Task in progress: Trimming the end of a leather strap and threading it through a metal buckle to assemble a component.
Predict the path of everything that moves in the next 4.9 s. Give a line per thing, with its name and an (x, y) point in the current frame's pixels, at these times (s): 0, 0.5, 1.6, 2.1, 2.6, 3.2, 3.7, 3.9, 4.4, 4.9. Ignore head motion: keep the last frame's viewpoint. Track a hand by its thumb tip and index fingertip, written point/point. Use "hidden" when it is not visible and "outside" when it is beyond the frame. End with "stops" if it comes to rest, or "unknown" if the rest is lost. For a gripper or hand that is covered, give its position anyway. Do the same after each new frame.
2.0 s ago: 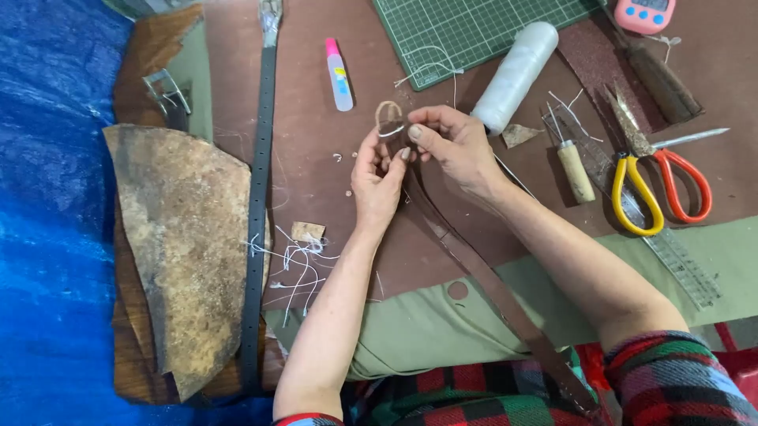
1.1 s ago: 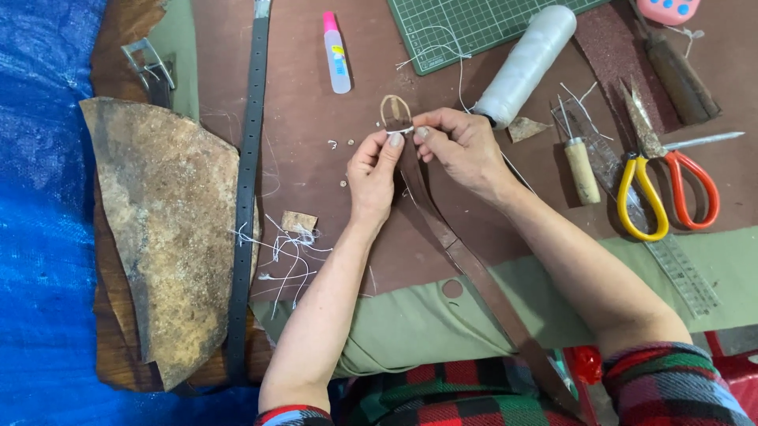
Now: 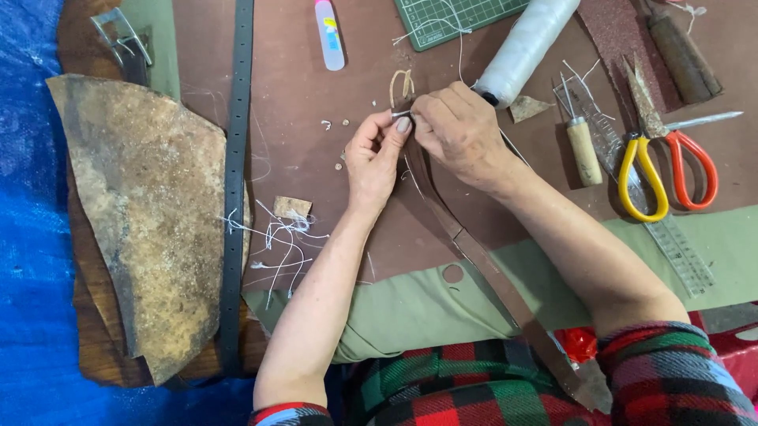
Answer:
left hand: (406, 120)/(405, 114) (405, 120)/(407, 116) (404, 126)/(405, 118) (409, 128)/(409, 121) (395, 125)/(394, 107) (396, 125)/(377, 95) (385, 118)/(384, 96) (389, 120)/(369, 88) (394, 120)/(381, 96) (385, 117)/(362, 88)
right hand: (419, 108)/(417, 110) (422, 116)/(413, 114) (421, 112)/(415, 114) (430, 110)/(420, 115) (402, 119)/(397, 117) (401, 142)/(399, 142) stops

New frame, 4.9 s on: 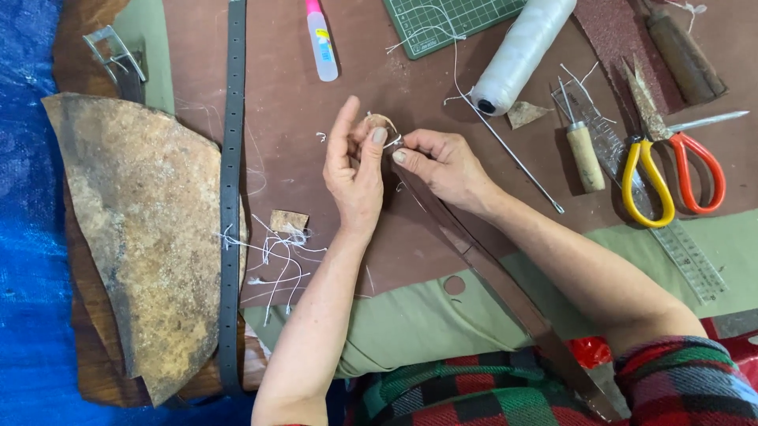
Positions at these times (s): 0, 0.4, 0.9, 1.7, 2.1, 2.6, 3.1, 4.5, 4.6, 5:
brown leather strap with buckle: (469, 251) (472, 246) (460, 239) (458, 231) (462, 230) (463, 231) (466, 231) (483, 234) stops
left hand: (378, 129)/(353, 100) (397, 136)/(383, 116) (389, 130)/(393, 119) (388, 134)/(385, 111) (394, 136)/(387, 115) (403, 140)/(395, 117) (403, 140)/(401, 122) (392, 129)/(398, 135) stops
right hand: (398, 154)/(395, 154) (400, 140)/(398, 143) (397, 151)/(397, 143) (406, 142)/(400, 131) (416, 126)/(414, 117) (414, 127)/(420, 119) (415, 127)/(421, 120) (414, 135)/(416, 134) stops

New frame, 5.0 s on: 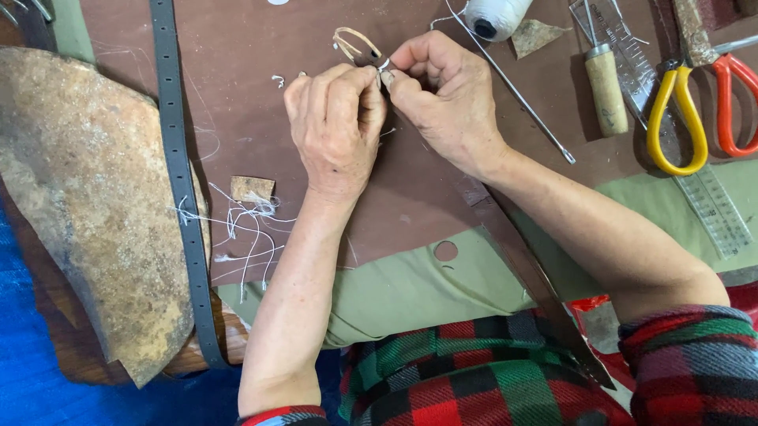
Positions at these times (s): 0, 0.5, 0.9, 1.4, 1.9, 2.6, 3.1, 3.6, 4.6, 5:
brown leather strap with buckle: (480, 200) (479, 199) (479, 199) (480, 199) (480, 201) (475, 199) (472, 199) (470, 197) (466, 197) (461, 200)
left hand: (360, 71)/(369, 76) (361, 75)/(362, 72) (362, 73)/(369, 78) (361, 86)/(361, 83) (371, 87)/(373, 86) (365, 91)/(362, 92) (355, 81)/(360, 74) (358, 85)/(357, 83) (367, 87)/(371, 67) (358, 70)/(362, 67)
right hand: (392, 74)/(393, 73) (388, 72)/(392, 72) (388, 74)/(389, 73) (385, 75)/(388, 76) (396, 78)/(398, 76) (388, 84)/(385, 76) (384, 78)/(378, 65) (384, 84)/(375, 71) (391, 60)/(392, 44) (379, 79)/(380, 64)

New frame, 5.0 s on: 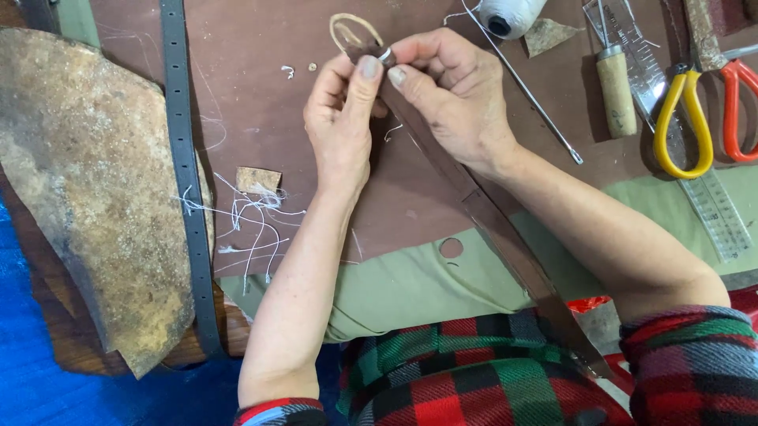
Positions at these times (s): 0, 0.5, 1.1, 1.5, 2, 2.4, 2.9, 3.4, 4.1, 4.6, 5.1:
left hand: (372, 63)/(375, 60) (379, 74)/(369, 44) (380, 74)/(383, 59) (383, 80)/(383, 55) (386, 80)/(383, 53) (386, 80)/(383, 55) (382, 82)/(370, 62) (382, 83)/(377, 54) (384, 78)/(346, 41) (381, 79)/(334, 44) (379, 82)/(349, 48)
right hand: (393, 73)/(394, 57) (397, 71)/(396, 57) (396, 70)/(397, 64) (399, 70)/(397, 65) (399, 71)/(396, 64) (396, 71)/(409, 68) (405, 79)/(401, 79) (397, 74)/(404, 73) (399, 71)/(396, 65) (390, 81)/(394, 80) (389, 80)/(391, 78)

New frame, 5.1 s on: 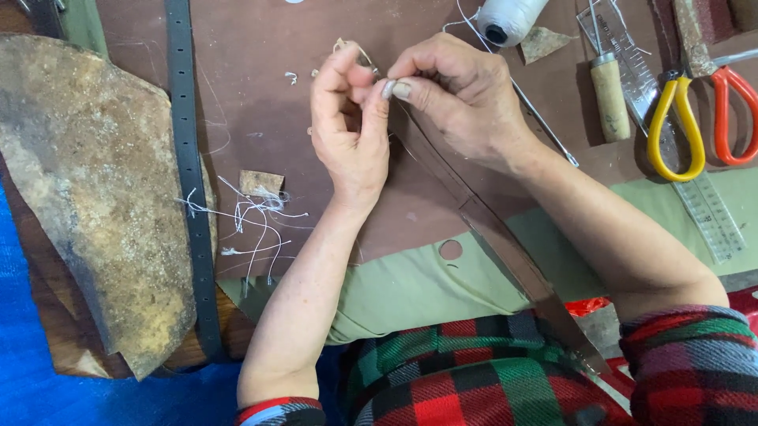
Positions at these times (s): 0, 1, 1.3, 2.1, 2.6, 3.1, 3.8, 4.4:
brown leather strap with buckle: (468, 202) (476, 213) (476, 213) (476, 213) (476, 213) (465, 203) (446, 203) (391, 155)
left hand: (381, 86)/(354, 53) (415, 158)/(426, 56) (408, 171)/(433, 62) (410, 167)/(424, 53) (395, 139)/(406, 43) (269, 56)/(274, 48) (365, 73)/(381, 70) (361, 79)/(390, 62)
right hand: (392, 84)/(393, 82) (385, 180)/(363, 169) (378, 194)/(360, 186) (380, 183)/(373, 181) (390, 149)/(378, 150) (393, 139)/(410, 108) (375, 109)/(380, 105) (370, 134)/(375, 138)

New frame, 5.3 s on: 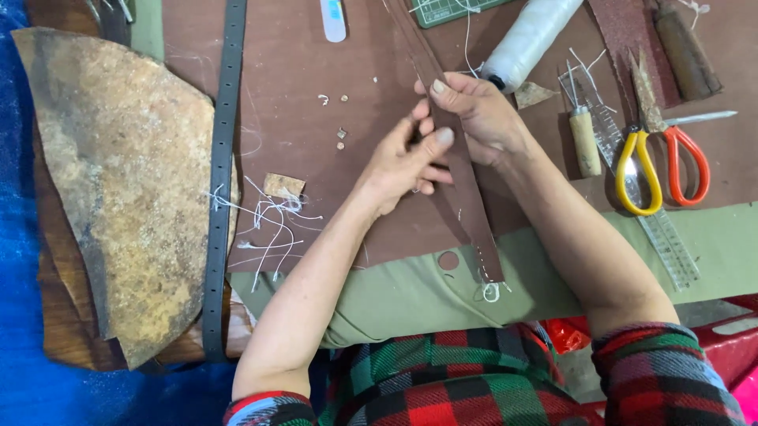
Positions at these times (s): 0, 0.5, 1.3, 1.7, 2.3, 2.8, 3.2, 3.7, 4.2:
brown leather strap with buckle: (435, 90) (428, 87) (429, 85) (429, 84) (429, 85) (421, 89) (390, 78) (384, 77) (385, 65)
left hand: (448, 134)/(425, 103) (452, 162)/(425, 167) (472, 181)/(467, 168) (472, 182)/(464, 174) (461, 158)/(437, 165) (431, 133)/(420, 130) (403, 112)/(392, 122) (393, 102)/(391, 108) (398, 106)/(390, 116)
right hand: (432, 88)/(418, 89) (430, 95)/(416, 94) (431, 100)/(433, 104) (430, 97)/(422, 96) (433, 91)/(424, 94) (435, 85)/(427, 97) (407, 158)/(393, 133) (432, 197)/(416, 183) (446, 174)/(431, 164)

